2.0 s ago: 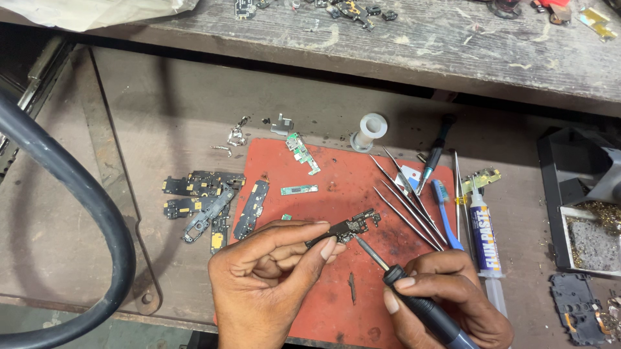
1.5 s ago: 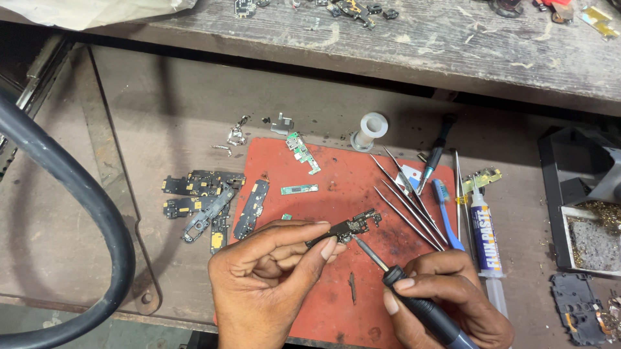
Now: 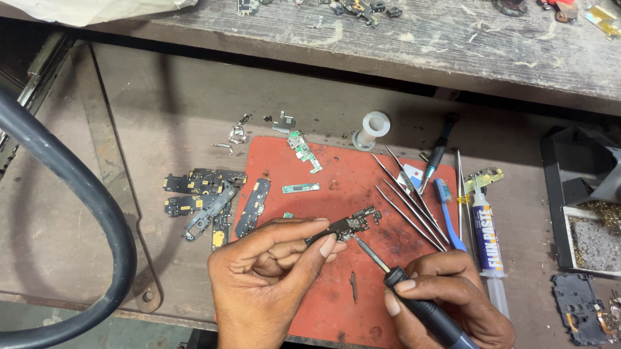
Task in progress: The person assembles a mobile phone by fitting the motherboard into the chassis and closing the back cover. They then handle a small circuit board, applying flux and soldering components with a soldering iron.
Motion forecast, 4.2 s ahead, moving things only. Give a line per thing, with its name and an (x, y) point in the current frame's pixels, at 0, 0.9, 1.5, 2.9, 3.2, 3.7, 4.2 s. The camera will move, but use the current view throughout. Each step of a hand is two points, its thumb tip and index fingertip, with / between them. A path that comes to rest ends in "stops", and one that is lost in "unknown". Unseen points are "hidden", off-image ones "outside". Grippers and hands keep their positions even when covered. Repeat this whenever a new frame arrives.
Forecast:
left hand: (324, 244)/(321, 221) (324, 244)/(319, 221) (325, 244)/(322, 224) (325, 245)/(322, 222) (325, 244)/(322, 221) (326, 244)/(322, 220) (328, 246)/(322, 207)

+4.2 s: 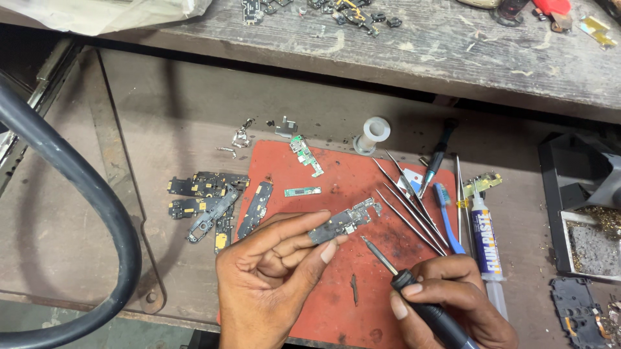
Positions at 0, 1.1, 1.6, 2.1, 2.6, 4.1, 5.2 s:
small black circuit board: (344, 222) (341, 236) (334, 237) (313, 229) (335, 226) (353, 242) (352, 244)
left hand: (329, 251)/(323, 213) (334, 252)/(335, 225) (321, 232)/(322, 215) (311, 235)/(296, 195) (335, 252)/(329, 199) (340, 260)/(337, 236) (335, 259)/(335, 241)

